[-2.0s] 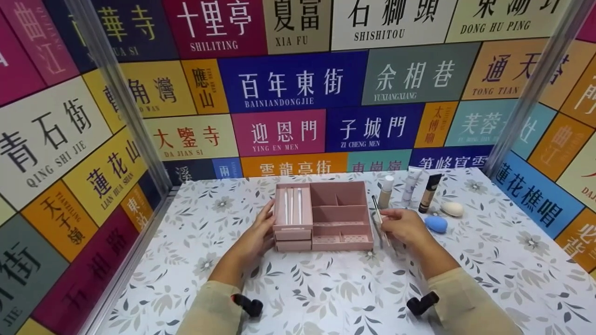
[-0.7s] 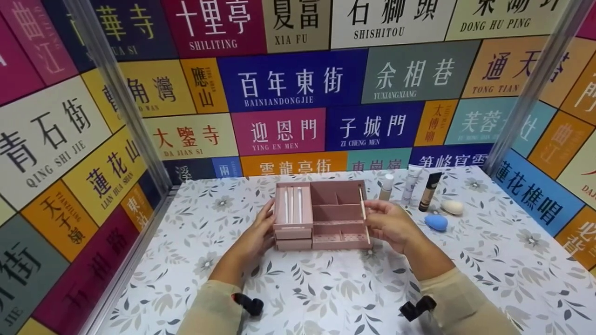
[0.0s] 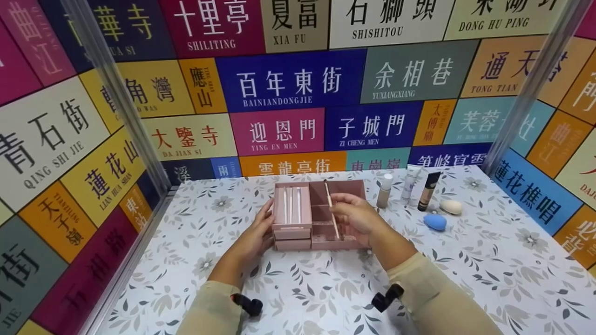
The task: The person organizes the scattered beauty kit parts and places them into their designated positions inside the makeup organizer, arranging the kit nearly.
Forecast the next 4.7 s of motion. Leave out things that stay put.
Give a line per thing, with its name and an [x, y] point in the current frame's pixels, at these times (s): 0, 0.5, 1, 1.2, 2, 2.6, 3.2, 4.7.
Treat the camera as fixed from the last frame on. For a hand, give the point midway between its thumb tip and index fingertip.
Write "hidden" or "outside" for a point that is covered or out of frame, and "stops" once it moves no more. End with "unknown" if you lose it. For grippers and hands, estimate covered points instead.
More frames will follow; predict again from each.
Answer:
thin pink makeup brush with dark bristles: [332, 210] [317, 200] [309, 198] [309, 199] [307, 204] stops
right hand: [335, 200] [320, 191] [314, 190] [313, 190] [313, 192] [327, 191] [349, 192] [444, 201]

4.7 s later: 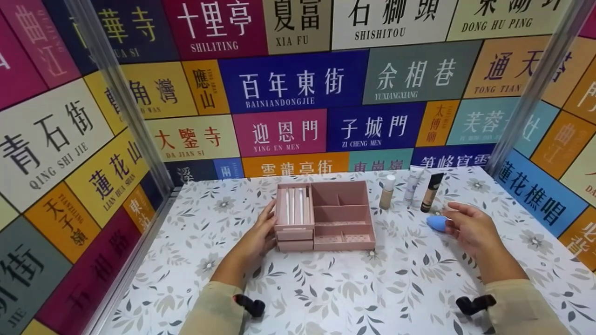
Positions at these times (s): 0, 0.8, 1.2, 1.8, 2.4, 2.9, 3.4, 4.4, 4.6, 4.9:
blue makeup sponge: [437, 223] [437, 223] [437, 224] [434, 220] [417, 215] [396, 214] [359, 215] [333, 226] [331, 229] [330, 235]
right hand: [447, 203] [451, 212] [448, 215] [443, 211] [425, 207] [406, 207] [370, 210] [343, 219] [342, 223] [340, 227]

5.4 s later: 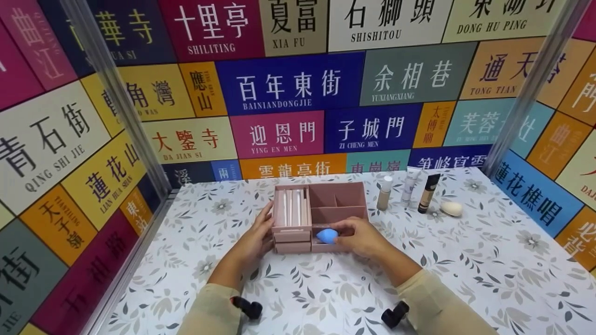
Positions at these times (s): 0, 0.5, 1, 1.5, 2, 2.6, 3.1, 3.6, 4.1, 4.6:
right hand: [338, 229] [339, 228] [341, 226] [354, 211] [379, 196] [418, 188] [448, 189] [465, 199] stops

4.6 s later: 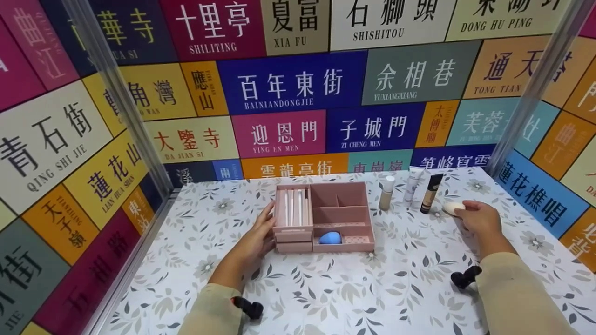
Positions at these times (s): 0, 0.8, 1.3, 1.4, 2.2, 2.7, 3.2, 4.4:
cream makeup sponge: [453, 208] [455, 203] [452, 195] [446, 192] [393, 200] [367, 207] [362, 215] [356, 235]
right hand: [466, 201] [465, 196] [458, 186] [454, 183] [403, 196] [377, 202] [373, 211] [366, 231]

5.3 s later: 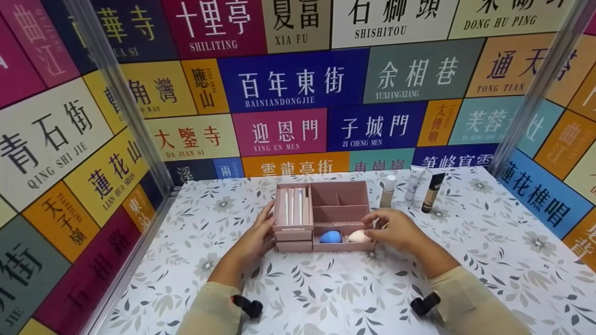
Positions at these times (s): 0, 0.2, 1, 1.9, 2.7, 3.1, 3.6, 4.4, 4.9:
black and tan foundation tube: [432, 193] [432, 193] [432, 193] [432, 193] [429, 194] [425, 190] [408, 190] [345, 179] [324, 182]
right hand: [370, 224] [371, 221] [419, 176] [445, 164] [438, 174] [436, 170] [421, 168] [357, 159] [333, 164]

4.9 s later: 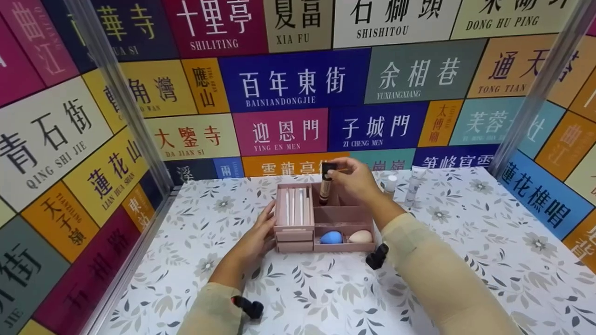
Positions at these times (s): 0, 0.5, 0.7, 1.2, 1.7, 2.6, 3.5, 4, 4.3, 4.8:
black and tan foundation tube: [326, 183] [318, 192] stops
right hand: [334, 165] [325, 177] [323, 178] [328, 175] [345, 175] [397, 178] [429, 173] [426, 168] stops

